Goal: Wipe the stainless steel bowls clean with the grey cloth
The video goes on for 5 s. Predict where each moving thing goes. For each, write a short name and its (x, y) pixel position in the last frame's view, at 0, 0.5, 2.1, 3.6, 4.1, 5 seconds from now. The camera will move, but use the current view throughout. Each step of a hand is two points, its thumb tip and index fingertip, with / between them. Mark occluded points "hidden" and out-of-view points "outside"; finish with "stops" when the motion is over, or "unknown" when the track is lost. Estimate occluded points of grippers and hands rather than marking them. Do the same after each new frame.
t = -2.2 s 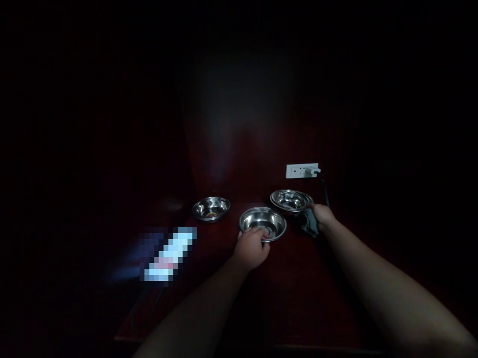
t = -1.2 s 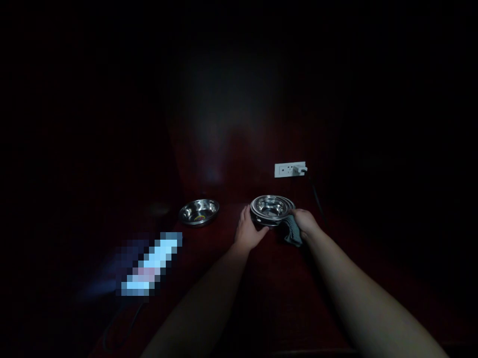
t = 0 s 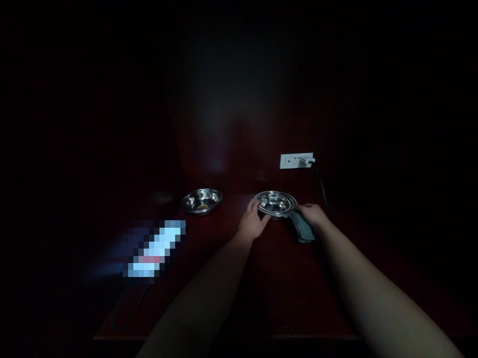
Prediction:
grey cloth: (302, 228) (310, 226) hidden hidden (277, 225) (275, 213)
stainless steel bowl with colourful sticker: (202, 201) (202, 201) (205, 201) (253, 231) (257, 227) (256, 224)
left hand: (270, 216)/(259, 201) (268, 215)/(259, 201) (203, 212)/(205, 210) (228, 228)/(229, 235) (237, 224)/(236, 205) (248, 232)/(246, 216)

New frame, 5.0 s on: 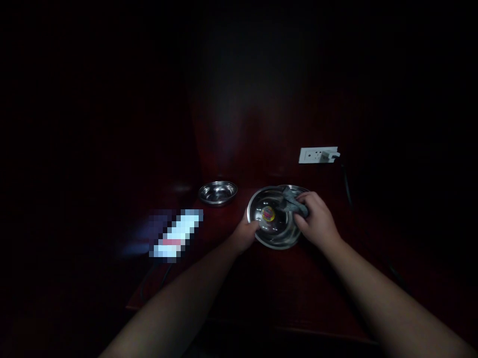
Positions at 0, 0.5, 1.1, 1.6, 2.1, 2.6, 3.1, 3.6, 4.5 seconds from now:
grey cloth: (295, 206) (273, 234) (267, 230) (269, 217) (285, 216) (277, 236) (271, 230) (281, 208) (274, 236)
stainless steel bowl with colourful sticker: (273, 217) (276, 217) (279, 221) (283, 226) (277, 223) stops
left hand: (265, 224)/(262, 209) (262, 225)/(261, 205) (262, 211)/(265, 209) (269, 228)/(269, 211) (265, 229)/(266, 211) (267, 218)/(262, 206) (273, 218)/(266, 209) (268, 227)/(266, 211) (267, 220)/(268, 208)
right hand: (297, 213)/(297, 208) (277, 235)/(276, 232) (271, 237)/(257, 226) (273, 224)/(265, 210) (290, 219)/(285, 222) (281, 239)/(279, 237) (274, 230)/(265, 226) (289, 212)/(282, 208) (276, 244)/(272, 239)

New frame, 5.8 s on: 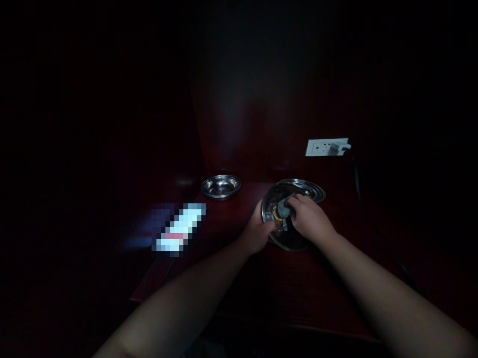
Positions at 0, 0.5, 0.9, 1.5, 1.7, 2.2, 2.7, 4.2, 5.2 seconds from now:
grey cloth: (284, 210) (279, 220) (280, 227) (292, 212) (283, 223) (277, 234) (269, 228) (282, 211) (279, 222)
left hand: (280, 227)/(274, 197) (270, 216)/(261, 193) (272, 208)/(271, 197) (271, 207)/(270, 198) (269, 208)/(268, 198) (264, 204)/(266, 200) (262, 203)/(272, 206) unknown
right hand: (294, 211)/(286, 207) (287, 224)/(283, 222) (282, 231)/(274, 229) (305, 214)/(292, 210) (295, 224)/(286, 222) (281, 238)/(275, 236) (278, 235)/(260, 217) (280, 218)/(275, 213) (288, 229)/(287, 228)

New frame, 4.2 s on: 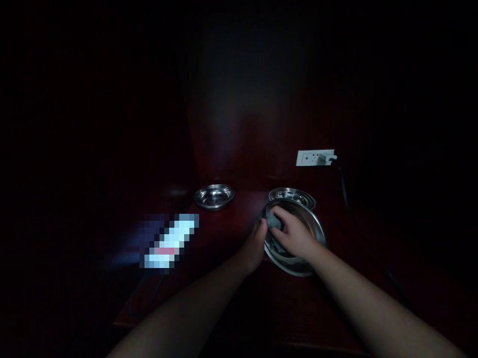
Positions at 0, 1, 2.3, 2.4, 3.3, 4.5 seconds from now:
grey cloth: (274, 221) (272, 232) (272, 232) (272, 238) (267, 233) (292, 206)
stainless steel bowl with colourful sticker: hidden (274, 222) (274, 219) (275, 220) hidden (286, 233)
right hand: (272, 228)/(267, 224) (281, 239)/(280, 238) (281, 237)/(275, 229) (279, 244)/(273, 238) (275, 241)/(261, 233) (301, 217)/(287, 207)

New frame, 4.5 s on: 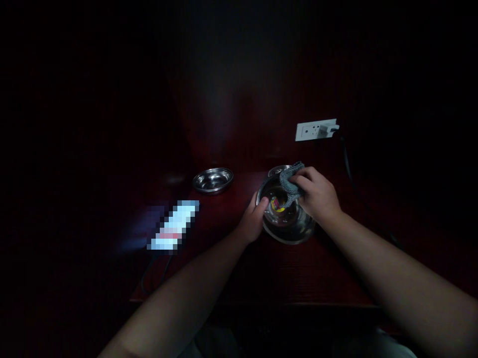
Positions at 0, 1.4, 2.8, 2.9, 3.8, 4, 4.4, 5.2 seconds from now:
grey cloth: (291, 181) (272, 213) (273, 191) (273, 191) (265, 210) (264, 209) (261, 212) (262, 205)
stainless steel bowl with colourful sticker: (287, 208) (275, 198) (279, 201) (278, 200) (265, 195) (264, 192) (266, 194) (277, 200)
left hand: (267, 197)/(270, 187) (264, 198)/(259, 183) (262, 193)/(265, 187) unknown
right hand: (301, 191)/(287, 183) (282, 217)/(279, 222) (285, 207)/(270, 188) (285, 206)/(273, 187) (276, 219)/(272, 218) (271, 223)/(262, 219) (267, 226)/(251, 216) (264, 219)/(252, 211)

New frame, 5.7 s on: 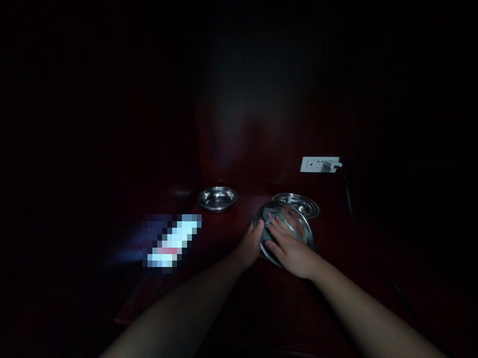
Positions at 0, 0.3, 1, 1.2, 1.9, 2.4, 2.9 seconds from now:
grey cloth: (269, 225) (270, 226) (272, 228) (273, 229) (269, 231) (269, 235) (268, 241)
stainless steel bowl with colourful sticker: (286, 234) (284, 233) (282, 229) (280, 229) (273, 221) (267, 218) (269, 218)
left hand: (262, 218)/(267, 215) (264, 218)/(267, 215) (268, 220)/(268, 212) (268, 222)/(266, 211) (259, 217)/(257, 206) (252, 213)/(248, 203) (253, 214)/(252, 203)

